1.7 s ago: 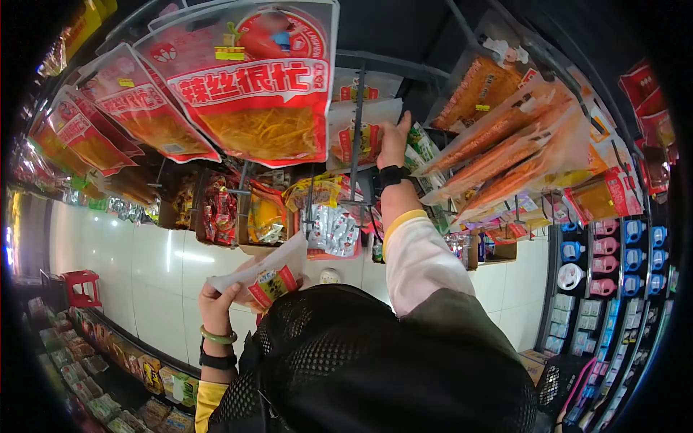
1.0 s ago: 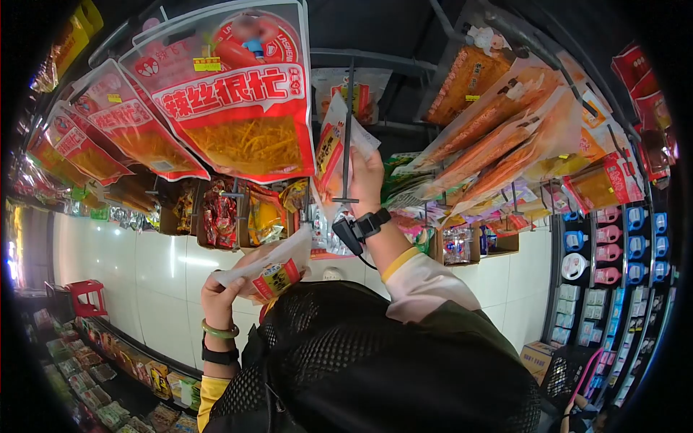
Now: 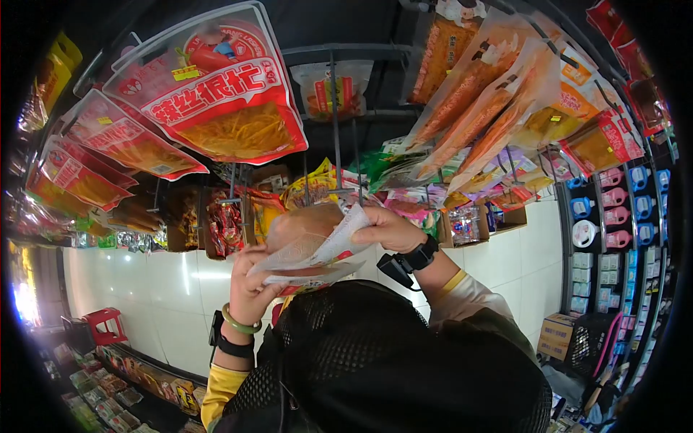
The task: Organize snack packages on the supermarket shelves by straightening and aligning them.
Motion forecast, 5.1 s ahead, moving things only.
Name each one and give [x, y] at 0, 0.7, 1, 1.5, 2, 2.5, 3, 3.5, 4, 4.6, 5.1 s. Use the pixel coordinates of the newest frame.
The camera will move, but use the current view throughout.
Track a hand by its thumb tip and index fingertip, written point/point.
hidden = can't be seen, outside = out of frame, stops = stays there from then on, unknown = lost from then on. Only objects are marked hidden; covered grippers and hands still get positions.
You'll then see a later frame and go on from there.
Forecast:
clear snack pouch with red and yellow label: [314, 240] [227, 270] [221, 288] [225, 262] [177, 269] [138, 305] [139, 312] [141, 301] [137, 292] [144, 283] [137, 218]
clear snack pouch with red and yellow label: [332, 91] [356, 95] [352, 92] [310, 180] [298, 244] [137, 255] [126, 236] [134, 231] [143, 194] [127, 215] hidden
clear snack pouch with red and yellow label: [309, 278] [257, 307] [254, 317] [252, 306] [205, 313] [160, 339] [158, 339] [160, 334] [156, 328] [153, 328] [156, 338]
left hand: [285, 284]/[284, 270] [237, 324]/[231, 321] [237, 338]/[230, 336] [230, 321]/[222, 315] [184, 315]/[178, 310] [146, 337]/[141, 332] [146, 343]/[143, 340] [147, 337]/[143, 333] [144, 330]/[139, 325] [142, 328]/[137, 323] [145, 341]/[140, 336]
right hand: [354, 239]/[340, 229] [355, 92]/[368, 84] [350, 81]/[360, 77] [352, 154]/[350, 151] [345, 232]/[343, 226] [150, 224]/[152, 218] [131, 205]/[133, 202] [139, 202]/[141, 198] [153, 197]/[159, 179] [143, 259]/[143, 255] [135, 205]/[138, 204]

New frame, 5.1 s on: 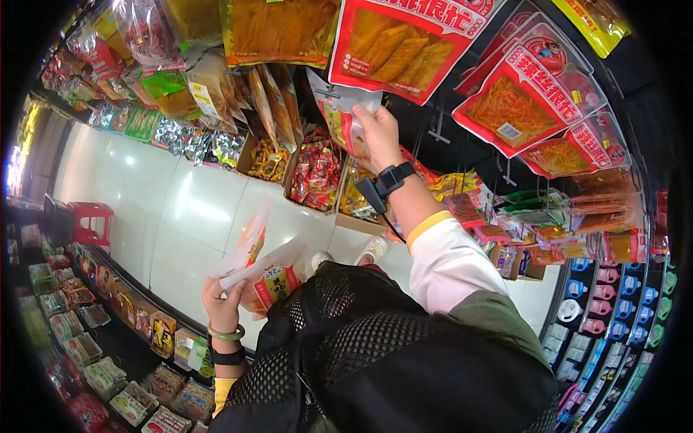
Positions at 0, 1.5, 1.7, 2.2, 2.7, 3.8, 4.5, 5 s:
clear snack pouch with red and yellow label: [344, 121] [359, 107] hidden hidden hidden hidden hidden hidden
clear snack pouch with red and yellow label: [247, 247] [313, 182] [324, 131] [331, 134] [349, 111] [344, 96] hidden hidden
clear snack pouch with red and yellow label: hidden [293, 240] [280, 243] [284, 244] [287, 236] [322, 160] [345, 129] [345, 114]
clear snack pouch with red and yellow label: [273, 283] [293, 261] [285, 263] [286, 263] [290, 257] [232, 243] [231, 253] [259, 252]
left hand: [244, 283]/[238, 274] [258, 263]/[253, 257] [254, 269]/[249, 264] [255, 268]/[251, 267] [257, 261]/[253, 256] [198, 256]/[199, 248] [195, 265]/[197, 260] [226, 253]/[227, 244]
right hand: [358, 106]/[354, 107] [327, 165]/[320, 165] [348, 118]/[342, 121] [359, 111]/[356, 118] [367, 97]/[374, 100] [356, 133]/[346, 131] [367, 111]/[360, 115] [321, 193]/[319, 169]

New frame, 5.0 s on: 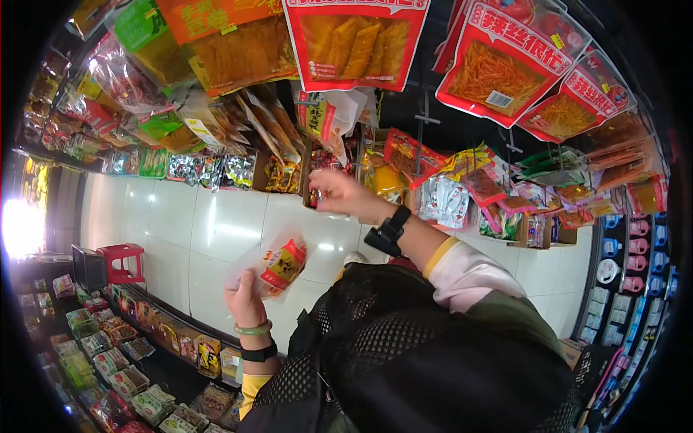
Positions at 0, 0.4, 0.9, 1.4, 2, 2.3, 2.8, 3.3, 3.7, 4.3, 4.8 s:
clear snack pouch with red and yellow label: [276, 265] [318, 188] [318, 145] [319, 128] [326, 126] stops
stack of green dried tofu packets: [553, 166] [553, 166] [553, 166] [553, 166] [553, 166] [553, 166] [552, 172] [551, 179] [564, 209] [526, 229] [477, 239]
left hand: [244, 271]/[244, 263] [248, 257]/[244, 241] [250, 276]/[253, 265] [257, 271]/[261, 261] [293, 230]/[298, 222] [341, 220]/[343, 213] [444, 239]/[437, 233] [467, 248]/[459, 242] [476, 243]/[471, 239] [511, 257]/[498, 220] [468, 273]/[468, 246]
right hand: [324, 199]/[319, 176] [329, 161]/[322, 159] [336, 116]/[335, 116] [339, 118]/[345, 114] [493, 228]/[495, 226] [546, 211]/[557, 211] [575, 181]/[576, 168] [575, 183]/[572, 176] [587, 198]/[584, 190] [562, 221]/[553, 213] [514, 200]/[501, 192]

